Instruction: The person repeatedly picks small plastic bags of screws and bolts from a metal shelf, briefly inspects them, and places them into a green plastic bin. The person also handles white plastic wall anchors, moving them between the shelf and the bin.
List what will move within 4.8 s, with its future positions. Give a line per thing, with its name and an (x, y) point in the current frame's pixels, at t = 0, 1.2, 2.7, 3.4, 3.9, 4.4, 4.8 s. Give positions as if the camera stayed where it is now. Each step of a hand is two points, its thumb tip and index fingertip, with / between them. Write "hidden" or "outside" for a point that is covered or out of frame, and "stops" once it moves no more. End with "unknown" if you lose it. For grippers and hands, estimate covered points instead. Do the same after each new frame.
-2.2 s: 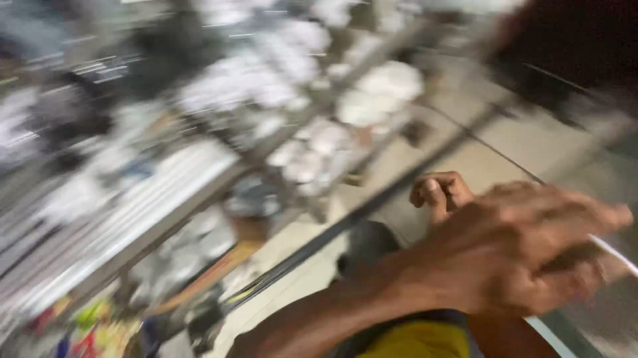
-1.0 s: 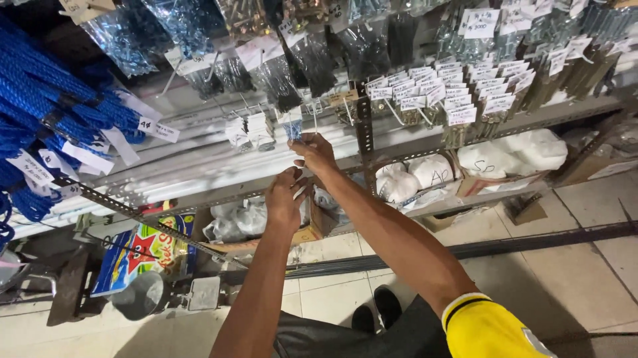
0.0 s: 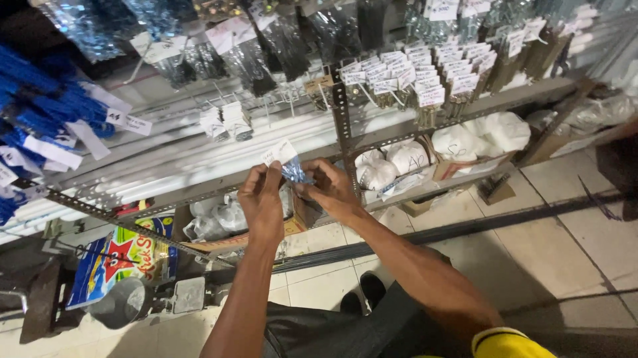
left hand: (277, 164)/(280, 174) (611, 229)/(611, 226) outside unknown
right hand: (297, 188)/(301, 172) outside unknown

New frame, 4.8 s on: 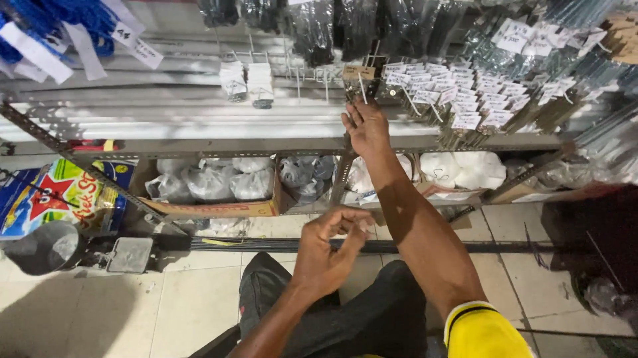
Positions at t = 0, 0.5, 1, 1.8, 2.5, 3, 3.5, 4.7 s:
bag of brass bolts with brown label: (358, 85) (360, 103) (357, 135) (347, 205) outside hidden hidden hidden
white wire display hook: (362, 88) (362, 88) (362, 88) (362, 88) (362, 88) (362, 88) (362, 88) (350, 129)
left hand: (365, 225)/(371, 222) (349, 197)/(358, 192) (342, 165)/(334, 152) (350, 180)/(368, 180) outside/(599, 343) outside (440, 291)/(447, 287) (317, 206)/(324, 213)
right hand: (355, 100)/(362, 99) (363, 117)/(365, 116) (357, 149)/(362, 148) (371, 197)/(378, 181) outside unknown

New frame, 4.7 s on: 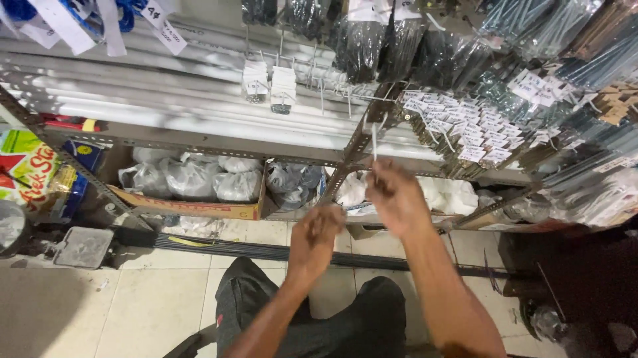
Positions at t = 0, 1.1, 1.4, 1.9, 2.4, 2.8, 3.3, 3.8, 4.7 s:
white wire display hook: (375, 142) (301, 207) (307, 212) (311, 219) (303, 205) (288, 221) (295, 240) (301, 244) (299, 237)
white wire display hook: (349, 103) (353, 102) (357, 110) (379, 107) (374, 105) stops
white wire display hook: (322, 96) (322, 96) (322, 96) (322, 96) (322, 96) (319, 103) (323, 99) (344, 101) (345, 102)
left hand: (339, 213)/(343, 221) (307, 213)/(322, 217) (313, 217)/(303, 243) (311, 230)/(319, 233) (305, 207)/(311, 199) (291, 222)/(298, 215) (301, 236)/(308, 233) (306, 241)/(312, 241) (304, 229)/(311, 231)
right hand: (375, 164)/(372, 162) (350, 101)/(344, 100) (357, 109)/(351, 108) (376, 103)/(376, 101) (381, 121)/(366, 125) (319, 97)/(314, 98) (323, 94)/(317, 91) (343, 99)/(341, 97) (362, 112)/(341, 115)

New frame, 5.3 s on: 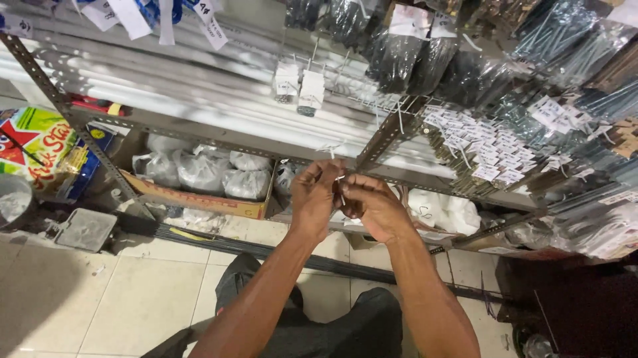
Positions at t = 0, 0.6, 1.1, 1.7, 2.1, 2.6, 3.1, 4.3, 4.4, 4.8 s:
white wire display hook: (336, 174) (345, 109) (349, 102) (349, 110) (349, 103) hidden hidden hidden hidden hidden
left hand: (339, 159)/(341, 168) (318, 239)/(329, 239) (326, 249)/(333, 252) (329, 257)/(329, 264) (331, 260)/(331, 268) (418, 294)/(414, 296) outside outside outside outside
right hand: (342, 185)/(340, 186) (345, 109)/(343, 110) (350, 103)/(346, 103) (347, 109)/(346, 110) (349, 167)/(345, 170) outside outside outside outside outside

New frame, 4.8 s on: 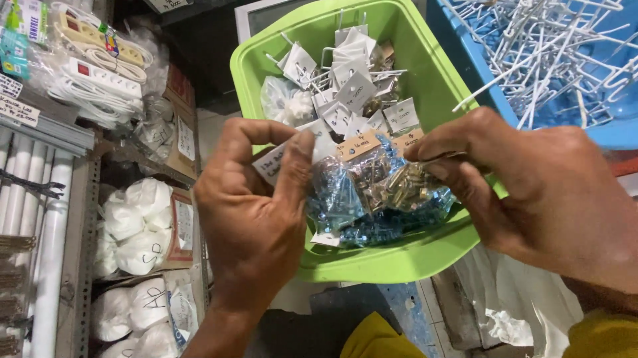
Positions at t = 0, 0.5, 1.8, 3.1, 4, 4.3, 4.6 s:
bag of brass bolts with brown label: (411, 181) (389, 212) hidden outside outside outside outside
bag of blue screws with white price label: (321, 177) (336, 192) outside outside outside outside outside
left hand: (306, 140)/(299, 152) (349, 208)/(333, 162) outside outside outside outside outside
right hand: (440, 176)/(421, 144) (429, 203)/(394, 185) unknown

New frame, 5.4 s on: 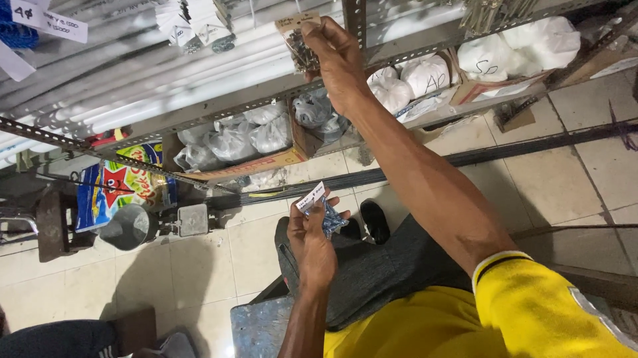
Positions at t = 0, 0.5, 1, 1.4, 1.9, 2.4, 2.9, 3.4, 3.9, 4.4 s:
bag of brass bolts with brown label: (301, 42) (302, 33) (289, 13) outside stops
bag of blue screws with white price label: (322, 210) (318, 206) (281, 148) (276, 127) (285, 87) (256, 50) (257, 43) (253, 27) (255, 13) (255, 13)
left hand: (320, 202)/(322, 194) (315, 197)/(318, 188) (268, 139)/(280, 137) (265, 112)/(270, 119) (269, 70)/(277, 90) (238, 46)/(248, 61) (239, 33)/(248, 45) (256, 104)/(260, 98) (275, 143)/(284, 139) (337, 155)/(341, 145)
right hand: (301, 33)/(303, 38) (305, 24)/(302, 35) outside/(288, 4) (318, 3)/outside (290, 77)/(289, 81) (264, 37)/(258, 49) (253, 27)/(259, 40) (252, 16)/(255, 18) (257, 10)/(266, 9) (365, 125)/(360, 129)

